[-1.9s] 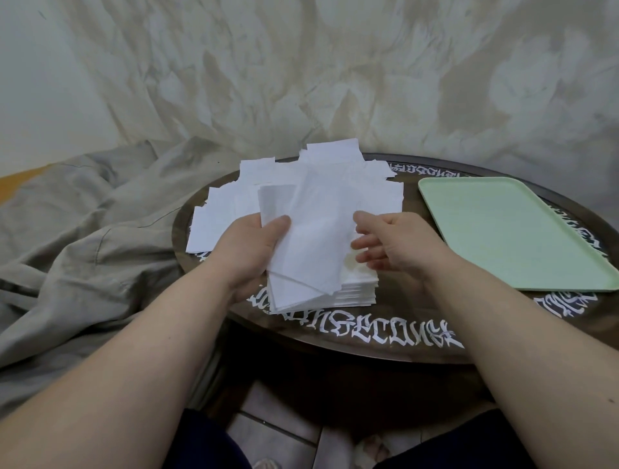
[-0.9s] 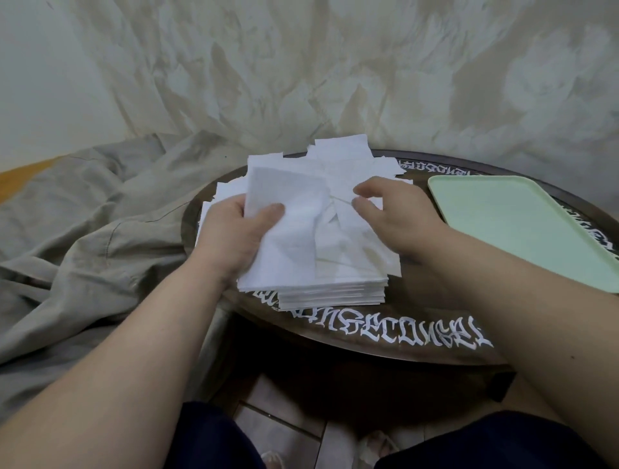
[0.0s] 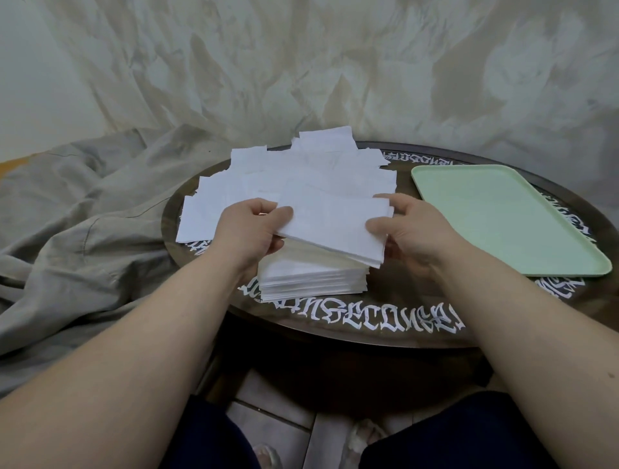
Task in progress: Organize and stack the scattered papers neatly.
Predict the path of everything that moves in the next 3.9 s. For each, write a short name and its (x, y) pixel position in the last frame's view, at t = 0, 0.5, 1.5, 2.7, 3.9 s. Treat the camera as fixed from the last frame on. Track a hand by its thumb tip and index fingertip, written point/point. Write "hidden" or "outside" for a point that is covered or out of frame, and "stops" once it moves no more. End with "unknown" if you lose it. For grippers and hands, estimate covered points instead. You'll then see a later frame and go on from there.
bunch of white paper sheets: (331, 224) (336, 231) (329, 240) stops
left hand: (292, 209)/(288, 215) (293, 213)/(291, 215) (284, 241)/(289, 234) (283, 239)/(288, 239) (292, 246)/(293, 237)
right hand: (366, 225)/(365, 202) (376, 226)/(384, 200) (376, 256)/(376, 253) (378, 254)/(374, 258) (374, 249)/(374, 253)

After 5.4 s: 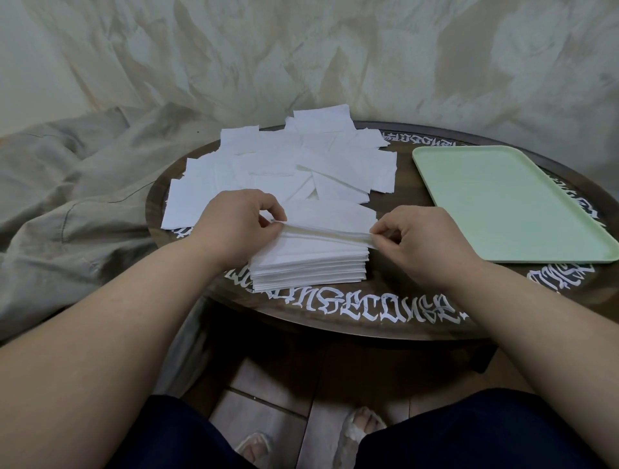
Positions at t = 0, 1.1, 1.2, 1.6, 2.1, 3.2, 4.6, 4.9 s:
bunch of white paper sheets: (326, 220) (318, 195) (308, 194) (302, 227) (306, 224) (307, 223) (303, 231) (303, 231)
left hand: (280, 224)/(285, 225) (272, 201)/(276, 197) (256, 200)/(261, 196) (252, 253)/(257, 246) (270, 248)/(268, 234) (261, 235)/(263, 228) (267, 268)/(247, 259) (264, 269)/(247, 260)
right hand: (374, 231)/(370, 234) (375, 197)/(367, 189) (365, 197)/(358, 191) (349, 235)/(344, 234) (352, 236)/(351, 237) (356, 239)/(352, 237) (345, 260)/(365, 247) (343, 257)/(362, 247)

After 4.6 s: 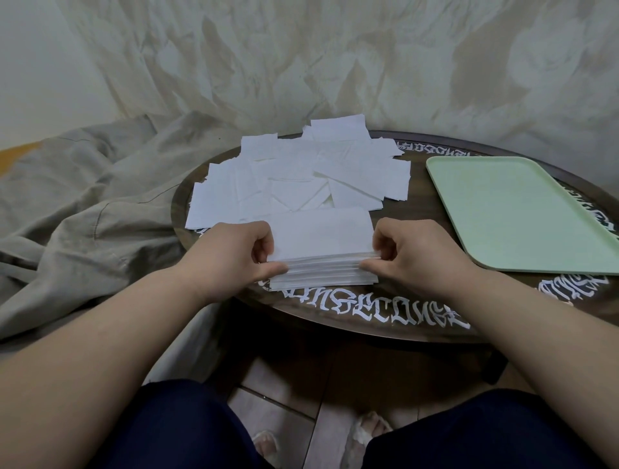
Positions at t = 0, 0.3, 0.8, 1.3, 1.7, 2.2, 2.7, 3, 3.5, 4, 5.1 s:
bunch of white paper sheets: hidden hidden hidden hidden hidden (313, 186) (313, 186) (318, 185) (317, 183) (315, 139) (286, 154)
white paper sheet: (359, 176) (359, 176) (359, 176) (359, 176) (359, 176) (361, 167) (362, 177) (362, 172) (357, 164) (333, 111) (293, 130)
left hand: (285, 267)/(266, 258) (282, 269)/(267, 259) (294, 250)/(305, 237) (294, 257)/(313, 235) (294, 222)/(303, 203) (313, 182)/(317, 165) (317, 192)/(319, 170) (327, 205)/(318, 169) (300, 176)/(302, 181) (294, 144)/(292, 148) (265, 152)/(266, 135)
right hand: (359, 262)/(378, 251) (357, 260)/(376, 251) (354, 265)/(357, 257) (346, 258)/(338, 236) (371, 201)/(370, 182) (363, 185)/(365, 181) (352, 201)/(354, 187) (343, 203)/(348, 180) (353, 175)/(354, 181) (349, 125)/(350, 126) (358, 172)/(337, 135)

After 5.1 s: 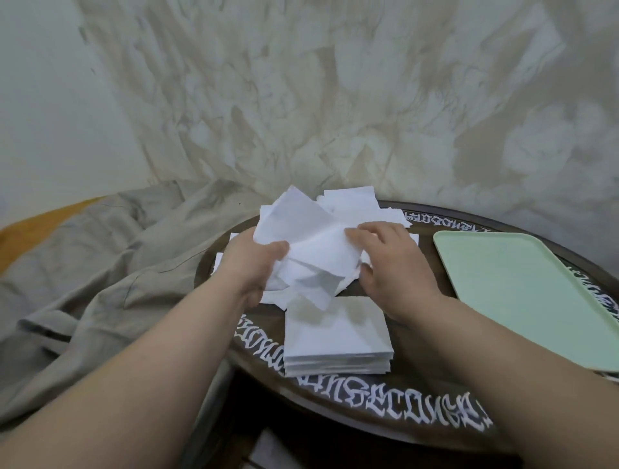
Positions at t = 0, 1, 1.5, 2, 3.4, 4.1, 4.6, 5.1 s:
bunch of white paper sheets: (305, 256) (303, 312) (242, 268) (317, 290) (328, 303) (316, 297) (324, 298) (296, 286)
white paper sheet: (311, 232) (308, 286) (332, 339) (340, 350) (340, 350) (340, 350) (340, 350) hidden
left hand: (285, 248)/(286, 234) (280, 304)/(285, 277) (233, 282)/(227, 263) (290, 289)/(291, 261) (288, 293)/(285, 278) (297, 288)/(294, 269) (277, 286)/(285, 269) (273, 278)/(274, 264)
right hand: (369, 266)/(350, 233) (362, 297)/(353, 290) (383, 333)/(367, 333) (357, 295)/(363, 272) (379, 302)/(377, 294) (370, 275)/(369, 291) (371, 294)/(370, 300) (389, 285)/(381, 304)

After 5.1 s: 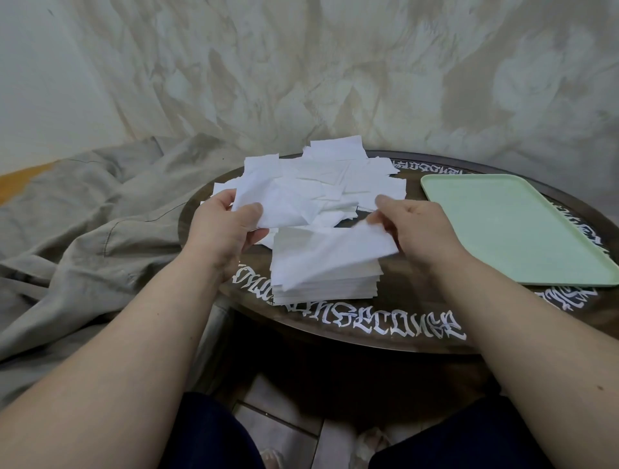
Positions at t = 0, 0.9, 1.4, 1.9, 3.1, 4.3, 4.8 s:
bunch of white paper sheets: (280, 205) (337, 216) (340, 241) (340, 248) (341, 251) (343, 244) (324, 241)
left hand: (257, 206)/(258, 193) (289, 194)/(287, 195) (300, 231)/(289, 204) (299, 236)/(295, 215) (303, 278)/(299, 270) (297, 256)/(297, 259) (270, 255)/(276, 257)
right hand: (375, 205)/(368, 225) (364, 217)/(366, 222) (380, 238)/(383, 243) (382, 252)/(386, 244) (396, 271)/(393, 268) (393, 252)/(390, 254) (372, 250)/(370, 253)

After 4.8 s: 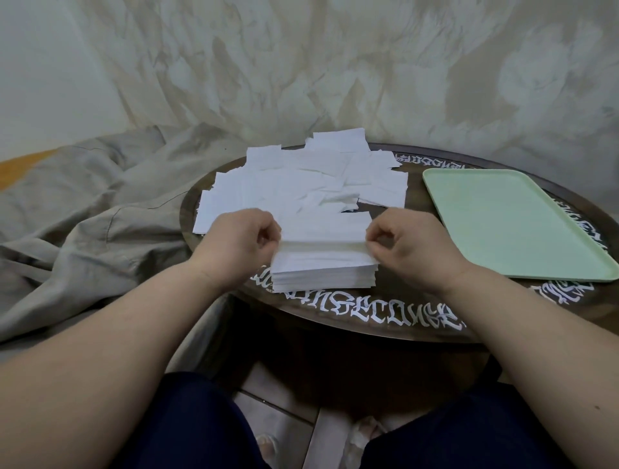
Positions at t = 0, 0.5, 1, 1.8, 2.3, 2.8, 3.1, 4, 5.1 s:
bunch of white paper sheets: (324, 229) (323, 237) (323, 239) (323, 237) (326, 235) (325, 234) (325, 241) stops
left hand: (270, 243)/(276, 244) (271, 252)/(276, 255) (271, 256)/(276, 258) (288, 265)/(285, 251) (302, 262)/(294, 247) (275, 248)/(281, 246) (273, 263)/(279, 260) (299, 273)/(290, 263) (286, 261)/(287, 259)
right hand: (371, 240)/(369, 243) (368, 254)/(366, 258) (367, 260)/(367, 264) (362, 248)/(360, 252) (363, 244)/(357, 244) (369, 245)/(363, 243) (373, 255)/(368, 255) (368, 255)/(368, 260) (362, 253)/(364, 253)

